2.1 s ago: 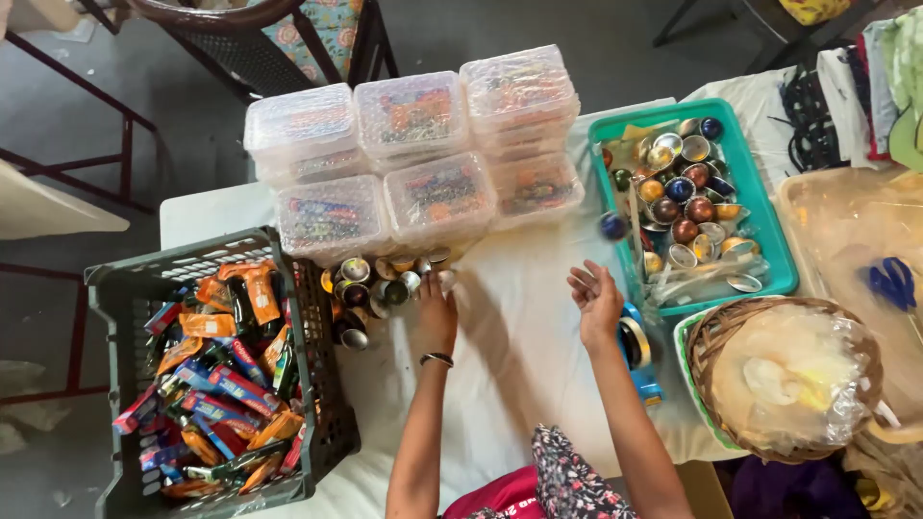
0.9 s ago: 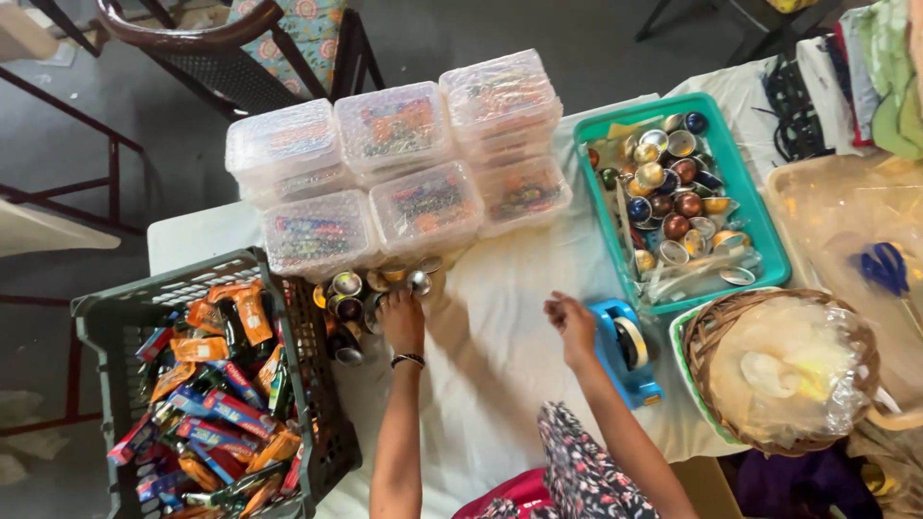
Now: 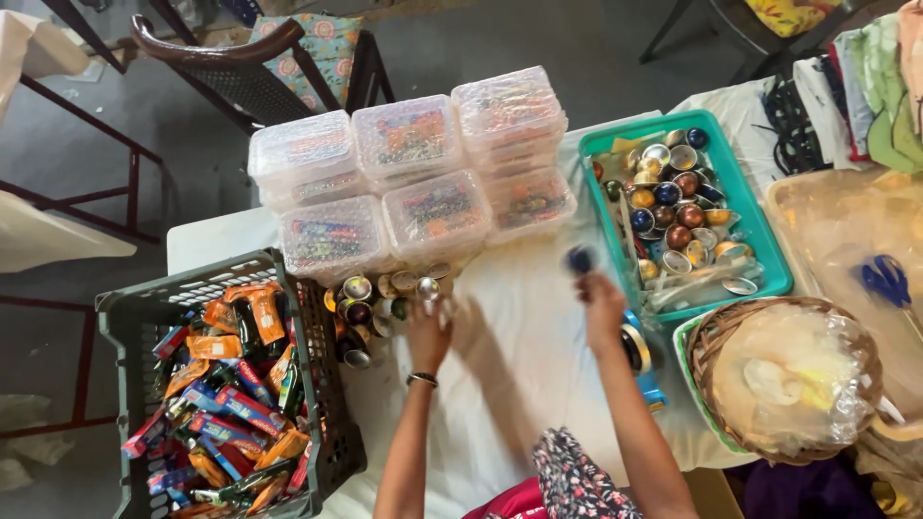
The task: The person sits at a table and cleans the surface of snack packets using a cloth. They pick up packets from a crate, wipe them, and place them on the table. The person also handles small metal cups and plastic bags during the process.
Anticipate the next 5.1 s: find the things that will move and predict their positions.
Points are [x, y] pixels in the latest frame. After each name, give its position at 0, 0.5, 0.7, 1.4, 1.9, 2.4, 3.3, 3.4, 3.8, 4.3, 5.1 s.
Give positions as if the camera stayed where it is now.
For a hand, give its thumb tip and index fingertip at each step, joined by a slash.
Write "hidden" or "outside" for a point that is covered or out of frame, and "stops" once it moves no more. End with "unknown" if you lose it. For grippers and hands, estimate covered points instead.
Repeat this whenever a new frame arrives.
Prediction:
dark green metal cup: [430, 300] [437, 327] [482, 349] hidden hidden hidden hidden hidden hidden hidden hidden
blue metal cup: hidden [433, 290] [433, 290] [445, 300] [530, 311] hidden hidden hidden hidden hidden hidden
orange-gold metal cup: hidden hidden hidden hidden [420, 280] [420, 280] [494, 342] [501, 344] [626, 252] [635, 238] [635, 238]
dark blue metal cup: hidden hidden hidden hidden [445, 266] [445, 266] [445, 266] [445, 266] [443, 274] [503, 327] [591, 270]
left hand: [451, 321]/[440, 295] [443, 330]/[435, 318] [492, 358]/[484, 334] [452, 316]/[431, 298] [475, 341]/[474, 326] [445, 316]/[421, 297] [495, 342]/[486, 331] [499, 342]/[492, 337] [469, 298]/[463, 281] [494, 319]/[496, 312] [401, 310]/[374, 296]
right hand: [593, 275]/[583, 275] [526, 321]/[514, 319] [496, 337]/[490, 341] [582, 309]/[571, 306] [546, 315]/[543, 306] [560, 318]/[551, 315] [508, 339]/[501, 331] [512, 341]/[507, 330] [625, 273]/[619, 270] [502, 341]/[510, 304] [600, 278]/[601, 265]

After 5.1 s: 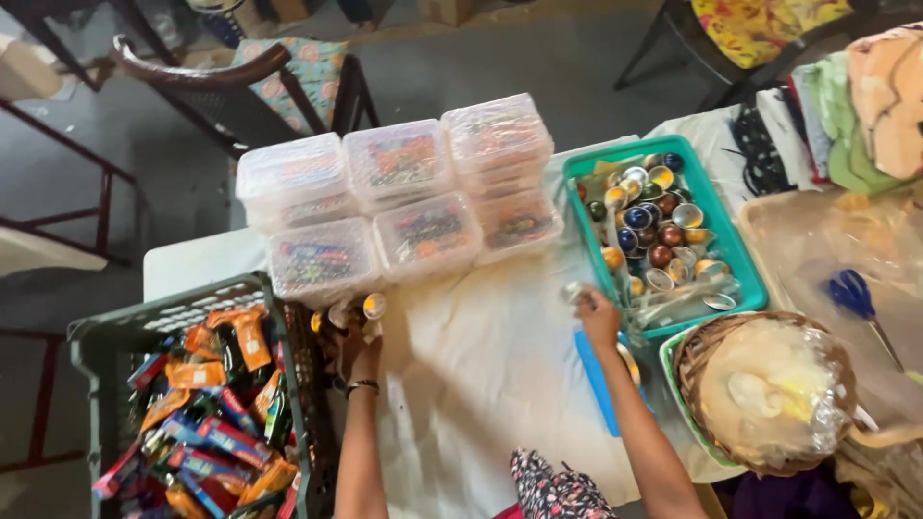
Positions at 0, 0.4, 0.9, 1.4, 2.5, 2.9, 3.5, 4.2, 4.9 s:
purple metal cup: hidden hidden hidden [487, 385] [480, 423] [475, 434] hidden hidden hidden
pale gold metal cup: hidden hidden [415, 427] [415, 427] [415, 427] [395, 433] [432, 423] [635, 297] [648, 277]
copper metal cup: hidden hidden [418, 357] [457, 416] hidden hidden hidden hidden hidden
left hand: [383, 333]/[355, 319] [386, 347]/[373, 337] [425, 351]/[422, 342] [445, 402]/[451, 397] [457, 424]/[447, 403] [446, 430]/[436, 405] [442, 416]/[431, 398] [445, 414]/[455, 413] [418, 401]/[415, 388]
right hand: [581, 300]/[581, 286] [592, 276]/[618, 255] [478, 363]/[478, 338] [495, 376]/[492, 383] [533, 364]/[520, 351] [475, 440]/[479, 416] [505, 386]/[509, 372] [594, 321]/[588, 325] [490, 358]/[485, 367]

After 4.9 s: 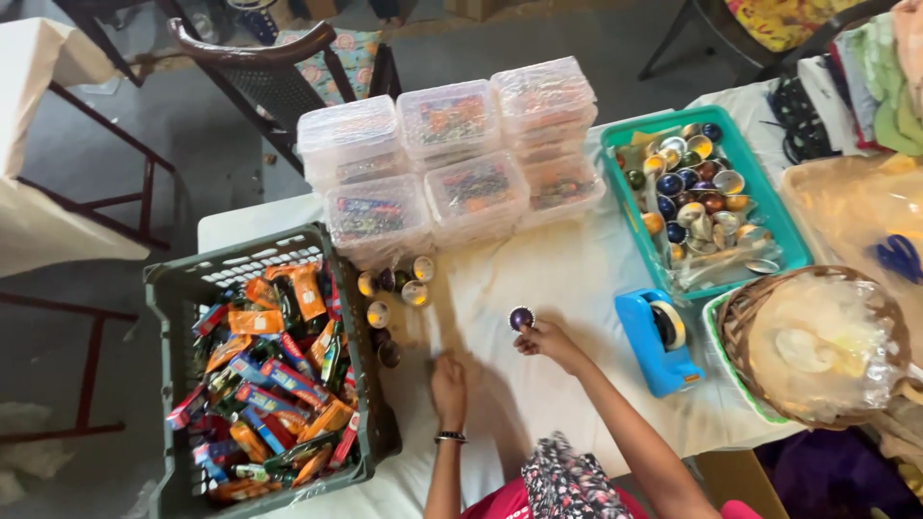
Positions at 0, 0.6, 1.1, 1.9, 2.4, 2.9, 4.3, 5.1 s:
dark metal cup: [388, 355] [446, 365] [576, 282] hidden hidden hidden hidden hidden
copper metal cup: [378, 314] [378, 314] [378, 314] [483, 360] [769, 209] stops
purple metal cup: [379, 337] [379, 337] [379, 337] [379, 337] [377, 364] [470, 361] [748, 212] [748, 212]
dark green metal cup: [401, 280] [401, 280] [401, 280] [401, 280] [401, 280] [401, 280] [411, 281] [514, 333]
left hand: [455, 362]/[452, 351] [456, 360]/[451, 354] [433, 333]/[404, 313] [482, 357]/[485, 353] [412, 341]/[402, 339] [487, 368]/[465, 342] [425, 286]/[406, 270] [497, 347]/[478, 317]
right hand: [524, 322]/[519, 332] [515, 352]/[507, 341] [592, 295]/[586, 294] [500, 352]/[488, 356] [614, 296]/[599, 290] [493, 354]/[485, 358] [616, 269]/[599, 262] [532, 329]/[525, 326]

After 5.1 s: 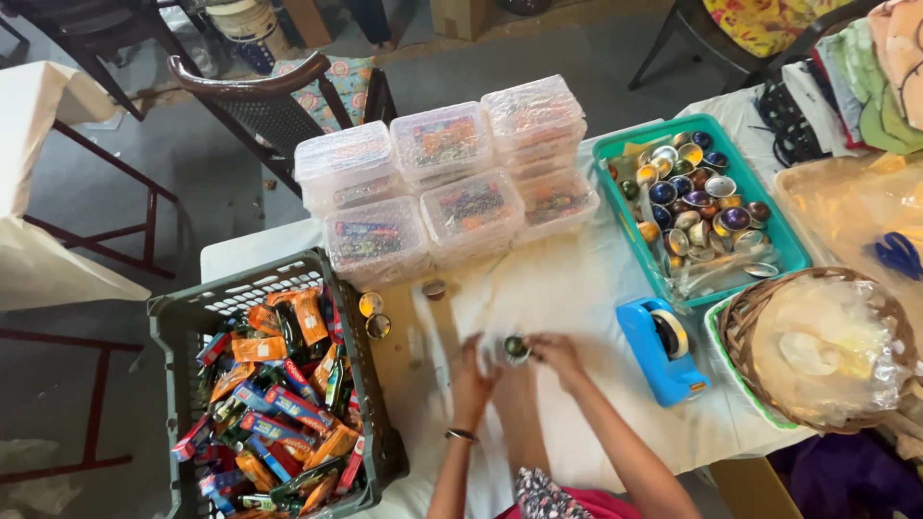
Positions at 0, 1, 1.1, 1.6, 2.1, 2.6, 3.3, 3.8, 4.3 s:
dark green metal cup: [515, 347] [706, 198] [706, 198] [706, 198] [706, 198] [706, 198] hidden hidden hidden
copper metal cup: [434, 288] [509, 364] [517, 366] [736, 229] [736, 229] [736, 229] hidden hidden hidden
purple metal cup: [378, 326] [378, 326] [378, 326] [392, 339] [505, 391] hidden hidden hidden hidden
purple metal cup with yellow inside: [371, 304] [371, 304] [371, 304] [371, 304] [371, 304] [391, 338] [657, 300] hidden hidden
left hand: [497, 364]/[478, 334] [501, 353]/[505, 357] [489, 354]/[489, 351] [445, 331]/[438, 336] [498, 368]/[498, 362] [406, 339]/[395, 321] [577, 482]/[613, 470] unknown
right hand: [532, 343]/[526, 339] [524, 351]/[516, 352] [527, 353]/[522, 356] [618, 331]/[605, 328] [520, 377]/[516, 382] [618, 330]/[612, 325] [620, 333]/[607, 320] [674, 372]/[685, 358] [717, 356]/[691, 338]

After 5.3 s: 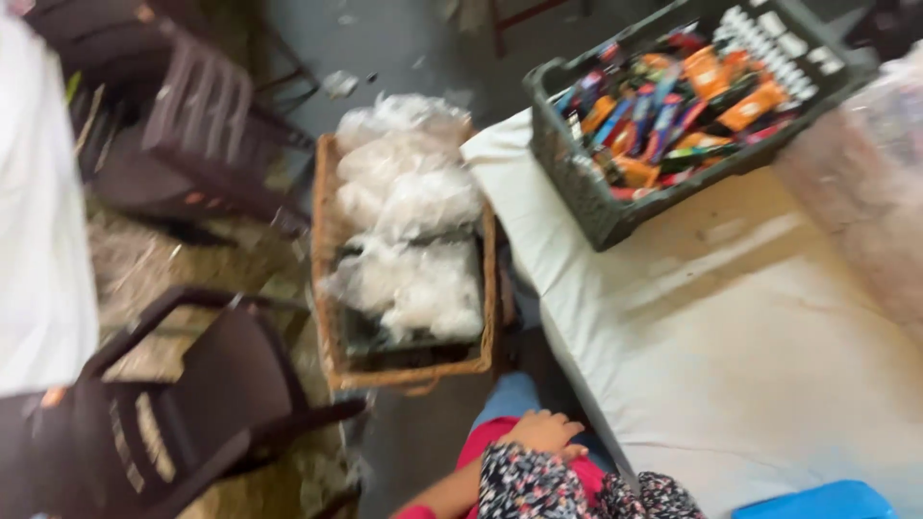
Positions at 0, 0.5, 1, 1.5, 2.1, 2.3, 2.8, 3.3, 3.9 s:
large rectangular wicker basket: [404, 267] [404, 267] [437, 241] [470, 251] [441, 239] stops
crumpled clear plastic bag: [375, 277] [375, 277] [375, 277] [375, 277] [411, 248] [417, 205] [410, 184] stops
crumpled clear plastic wrap: [430, 300] [430, 300] [430, 300] [430, 300] [430, 300] [430, 300] [448, 286] [446, 273] [391, 262]
left hand: [584, 457]/[581, 435] [540, 328]/[542, 321] [494, 349]/[493, 338] [433, 314]/[436, 307] [409, 267]/[418, 248] [409, 264]/[411, 258] [453, 300]/[450, 297] [429, 303]/[428, 303] [374, 291]/[388, 268]

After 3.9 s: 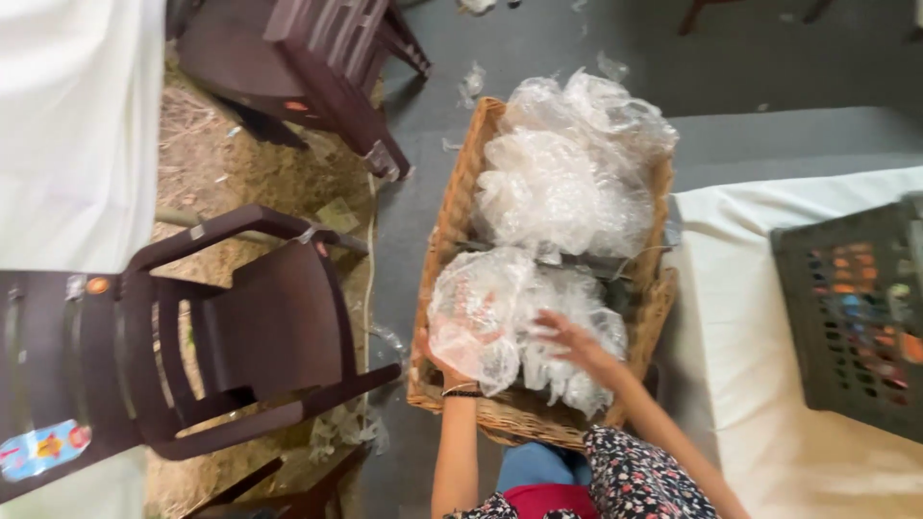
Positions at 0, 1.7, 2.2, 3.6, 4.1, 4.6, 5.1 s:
crumpled clear plastic wrap: [483, 314] hidden [527, 376] hidden hidden hidden hidden
dark green crate of snack packets: [858, 317] [858, 317] outside outside stops
blue and red snack packet: hidden hidden [885, 271] outside outside outside outside
left hand: [451, 336]/[468, 301] [625, 304]/[613, 267] [807, 304]/[808, 280] [831, 314]/[877, 289] [907, 317]/[909, 286] outside outside
right hand: [564, 332]/[541, 318] outside outside outside outside outside outside

